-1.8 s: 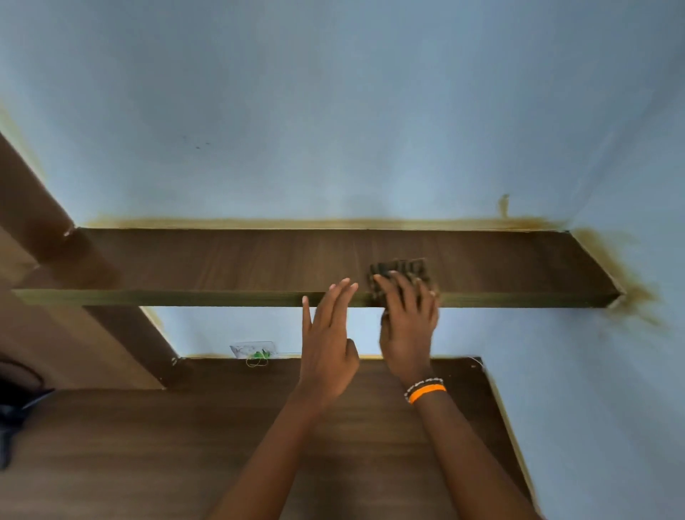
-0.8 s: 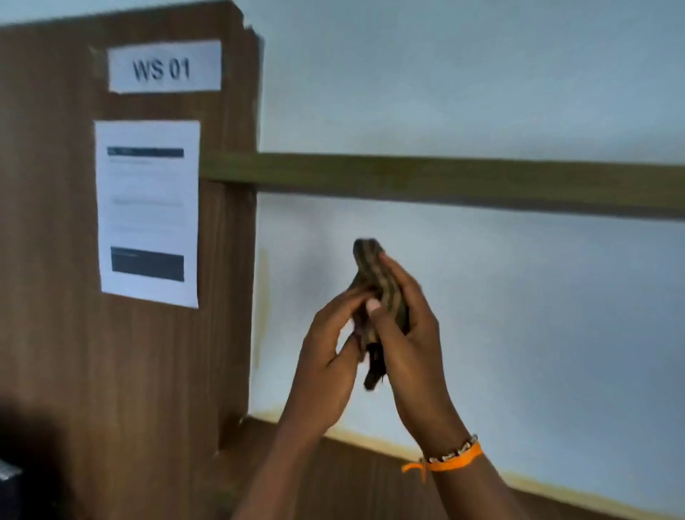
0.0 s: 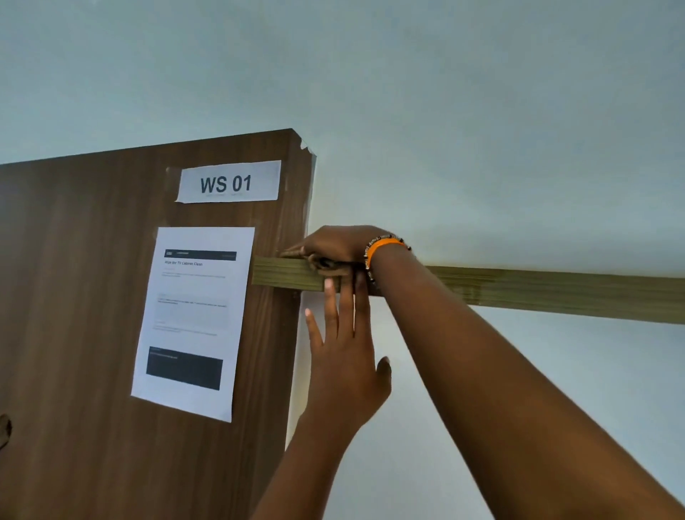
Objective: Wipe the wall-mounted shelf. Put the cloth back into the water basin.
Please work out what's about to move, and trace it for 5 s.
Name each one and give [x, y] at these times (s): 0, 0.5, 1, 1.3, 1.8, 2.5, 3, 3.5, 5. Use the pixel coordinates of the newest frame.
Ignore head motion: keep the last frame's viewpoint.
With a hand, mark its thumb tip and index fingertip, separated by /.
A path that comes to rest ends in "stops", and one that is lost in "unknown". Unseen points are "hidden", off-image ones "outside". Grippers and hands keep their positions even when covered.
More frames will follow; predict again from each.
brown striped cloth: [324, 264] [448, 276] [429, 260] [642, 269] [543, 277] outside outside outside hidden
left hand: [391, 346]/[353, 276] [405, 368]/[356, 278] [529, 406]/[478, 298] [598, 421]/[573, 305] [674, 423]/[606, 315] outside outside outside outside
right hand: [311, 249]/[307, 262] [415, 268]/[422, 285] [412, 254]/[414, 274] [624, 268]/[621, 290] [527, 253]/[500, 269] outside outside outside unknown

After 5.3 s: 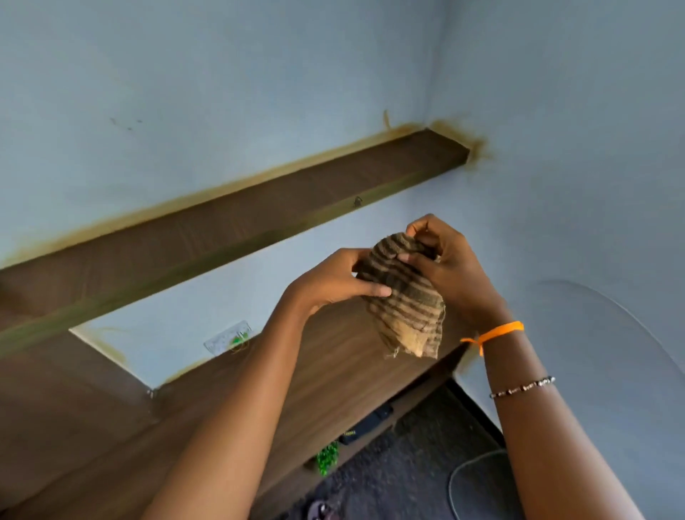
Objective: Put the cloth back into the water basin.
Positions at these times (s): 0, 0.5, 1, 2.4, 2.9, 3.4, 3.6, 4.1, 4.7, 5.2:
brown striped cloth: [405, 295] [589, 494] outside outside outside outside outside outside outside outside
left hand: [392, 286]/[394, 259] [603, 479]/[601, 491] outside outside outside outside outside outside outside outside
right hand: [398, 255]/[404, 242] [634, 447]/[656, 426] outside outside outside outside outside outside outside outside

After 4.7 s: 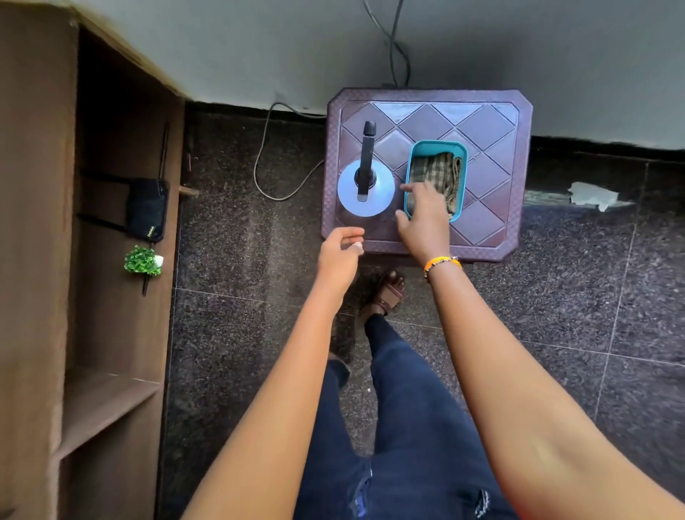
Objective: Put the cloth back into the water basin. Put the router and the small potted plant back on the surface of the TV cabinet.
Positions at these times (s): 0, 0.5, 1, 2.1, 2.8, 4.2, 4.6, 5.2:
black router with antennas: [147, 209] [147, 209] [147, 209] [147, 209] [147, 209] [186, 240] [163, 245] [134, 282]
small green potted plant: [143, 262] [143, 262] [143, 262] [143, 262] [141, 261] [108, 308] [50, 353] [25, 428]
left hand: [356, 248]/[364, 231] [377, 238]/[386, 230] [284, 316]/[283, 298] [104, 294]/[112, 289] [158, 252]/[149, 269] [124, 307]/[114, 309] [70, 352]/[58, 354] [46, 422]/[36, 427]
right hand: [400, 212]/[403, 186] [427, 209]/[426, 198] [310, 296]/[297, 294] [101, 254]/[95, 262] [160, 223]/[154, 221] [131, 261]/[143, 254] [76, 291]/[100, 278] [27, 359]/[31, 342]

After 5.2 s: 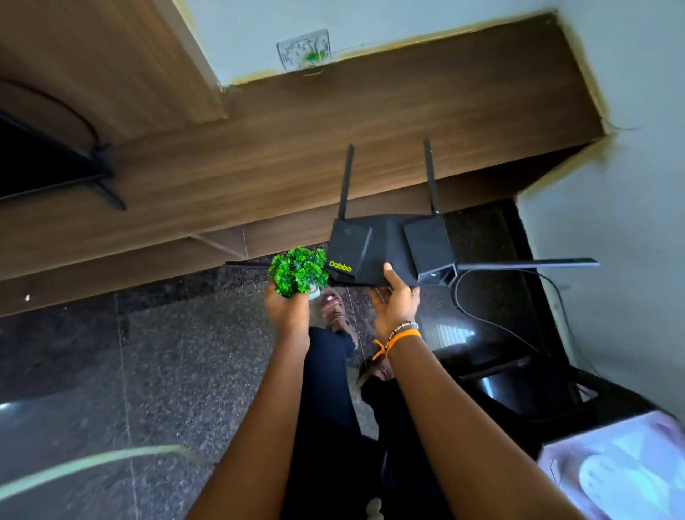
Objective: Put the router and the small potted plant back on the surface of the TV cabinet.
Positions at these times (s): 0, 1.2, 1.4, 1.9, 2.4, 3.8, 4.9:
black router with antennas: [390, 251] [353, 187] [363, 188] [360, 189] [339, 168] [339, 168] hidden
small green potted plant: [299, 273] [273, 178] [280, 172] [279, 172] [291, 192] outside outside
left hand: [310, 289]/[293, 274] [281, 193]/[270, 182] [288, 188]/[276, 175] [286, 190]/[277, 176] [303, 206]/[286, 197] outside outside
right hand: [380, 268]/[396, 265] [326, 174]/[325, 173] [335, 172]/[338, 173] [334, 177]/[331, 175] [299, 228]/[309, 190] outside outside

